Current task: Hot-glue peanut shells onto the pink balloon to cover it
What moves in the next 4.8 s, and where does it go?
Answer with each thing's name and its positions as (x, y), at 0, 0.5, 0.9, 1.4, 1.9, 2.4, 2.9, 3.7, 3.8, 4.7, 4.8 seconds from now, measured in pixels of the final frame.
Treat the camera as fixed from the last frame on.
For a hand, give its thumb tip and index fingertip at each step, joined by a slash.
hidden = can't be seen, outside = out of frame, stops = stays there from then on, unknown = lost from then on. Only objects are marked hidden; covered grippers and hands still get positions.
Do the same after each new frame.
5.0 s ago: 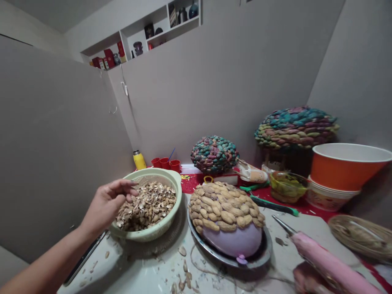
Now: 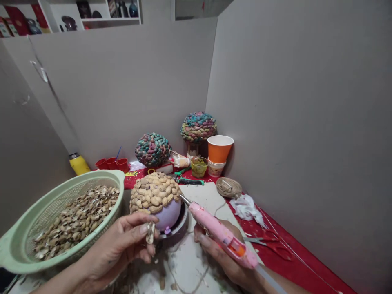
pink hot glue gun: (219, 234) (220, 237) (221, 241) (216, 235) (214, 249) (205, 260) (203, 259) (204, 257) (206, 258) (206, 262) (206, 261)
peanut shell half: (150, 233) (176, 255) (181, 269) (162, 228) (159, 231) stops
left hand: (151, 227)/(156, 222) (177, 257)/(179, 246) (182, 278)/(180, 261) (164, 234)/(163, 223) (158, 232)/(159, 221) (159, 235)/(160, 225) (159, 231)/(159, 225) (158, 232)/(160, 222) (158, 232)/(159, 221) (159, 233)/(156, 225) (159, 232)/(156, 225)

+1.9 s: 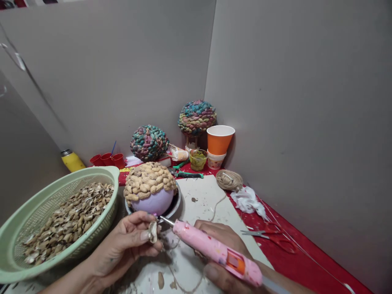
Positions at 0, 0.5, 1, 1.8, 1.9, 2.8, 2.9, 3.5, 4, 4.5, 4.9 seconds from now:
pink hot glue gun: (214, 252) (204, 263) (202, 262) (203, 260) (205, 261) (205, 265) (205, 265) (204, 264) (204, 262) stops
left hand: (152, 234)/(154, 221) (153, 237)/(155, 225) (153, 232)/(154, 225) (152, 234)/(154, 222) (152, 234)/(153, 221) (153, 234)/(150, 225) (153, 234)/(150, 225) (154, 234)/(151, 228) (154, 235)/(152, 227) (152, 234)/(150, 224) (150, 232)/(147, 225)
right hand: (206, 273)/(202, 261) (194, 287)/(201, 271) (194, 286)/(200, 271) (193, 281)/(202, 269) (192, 281)/(202, 270) (195, 287)/(203, 272) (195, 288)/(203, 273) (197, 284)/(202, 272) (193, 277)/(202, 271) (193, 275)/(200, 268) (192, 275)/(199, 268)

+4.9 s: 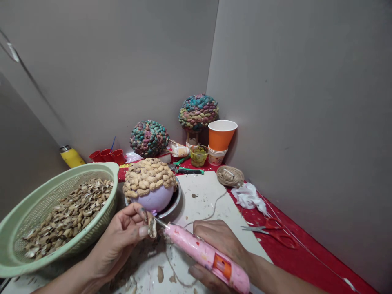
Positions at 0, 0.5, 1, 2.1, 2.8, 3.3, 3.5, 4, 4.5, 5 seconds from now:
pink hot glue gun: (205, 256) (205, 257) (205, 260) (205, 262) (206, 262) (205, 264) stops
peanut shell half: (152, 227) (151, 225) (150, 223) (149, 221) (148, 219) (148, 219) (149, 221) (153, 227) (152, 226) (151, 223)
left hand: (150, 228)/(147, 221) (149, 226)/(144, 219) (147, 227)/(142, 217) (145, 224)/(139, 215) (144, 222)/(137, 213) (145, 222)/(137, 211) (146, 224)/(139, 213) (152, 231)/(143, 218) (152, 230)/(143, 219) (150, 227)/(142, 216)
right hand: (193, 271)/(200, 263) (193, 271)/(202, 265) (193, 272)/(203, 265) (193, 277)/(203, 266) (191, 277)/(203, 267) (189, 277)/(207, 272) (188, 277)/(206, 270) (189, 280)/(204, 268) (185, 278)/(205, 268) (188, 280)/(207, 271)

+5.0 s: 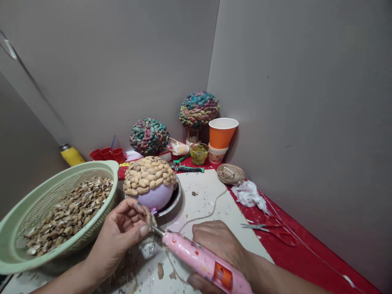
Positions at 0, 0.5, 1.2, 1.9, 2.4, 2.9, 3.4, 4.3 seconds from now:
pink hot glue gun: (205, 263) (205, 264) (205, 263) (204, 261) (203, 259) (203, 263) (204, 267) (210, 200)
peanut shell half: (151, 221) (150, 219) (149, 219) (148, 219) (148, 218) (149, 217) (150, 220) (124, 221)
left hand: (150, 226)/(141, 214) (147, 223)/(140, 212) (146, 222)/(139, 210) (145, 222)/(138, 211) (145, 221)/(138, 210) (145, 220)/(137, 209) (147, 222)/(139, 211) (119, 226)/(111, 210)
right hand: (187, 278)/(206, 268) (187, 277)/(206, 268) (184, 274)/(205, 267) (187, 273)/(203, 265) (187, 273)/(204, 265) (185, 273)/(205, 268) (186, 284)/(204, 270) (211, 205)/(217, 201)

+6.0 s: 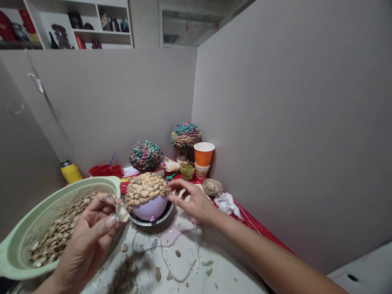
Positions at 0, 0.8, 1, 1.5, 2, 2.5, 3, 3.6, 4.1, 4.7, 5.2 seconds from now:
peanut shell half: (122, 213) (137, 213) (138, 213) (143, 203) hidden hidden hidden hidden hidden hidden hidden
pink balloon partly covered in peanut shells: (147, 197) (149, 199) (148, 199) (151, 200) (151, 199) (151, 200) stops
left hand: (119, 213)/(114, 200) (135, 215)/(128, 208) (137, 214)/(130, 210) (142, 216)/(148, 205) (148, 203)/(155, 201) (150, 200)/(156, 199) (151, 199)/(157, 198) (146, 199)/(150, 191) (141, 188)/(144, 179) stops
right hand: (168, 198)/(167, 190) (150, 177)/(148, 172) (150, 175)/(149, 170) (147, 176)/(148, 177) (147, 175)/(148, 177) (149, 176)/(148, 176) (149, 176)/(148, 176) (149, 176)/(149, 176) (153, 176)/(152, 172) (156, 201)/(148, 201) (156, 200)/(148, 200)

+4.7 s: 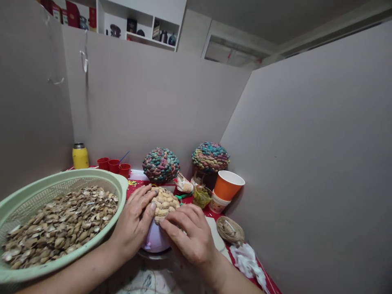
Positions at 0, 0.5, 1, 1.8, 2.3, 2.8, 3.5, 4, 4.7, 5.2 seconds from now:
left hand: (153, 203)/(159, 193) (153, 204)/(158, 192) (154, 206)/(158, 193) (159, 218)/(158, 194) (157, 218)/(159, 195) (157, 217)/(159, 195) (157, 217)/(159, 195) stops
right hand: (169, 227)/(159, 223) (169, 225)/(160, 223) (177, 228)/(181, 202) (168, 222)/(172, 195) (167, 222)/(171, 196) (168, 221)/(170, 196) (167, 220)/(170, 196) (167, 220)/(171, 196) (168, 218)/(171, 195) (180, 211)/(177, 194)

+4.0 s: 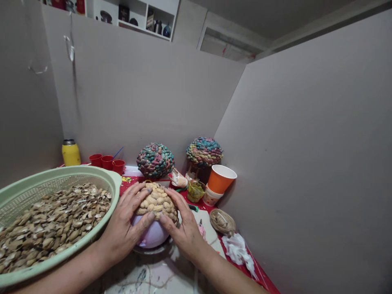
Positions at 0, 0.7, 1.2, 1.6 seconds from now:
right hand: (161, 216)/(165, 191) (162, 214)/(165, 191) (174, 206)/(171, 189) (170, 204)/(169, 187)

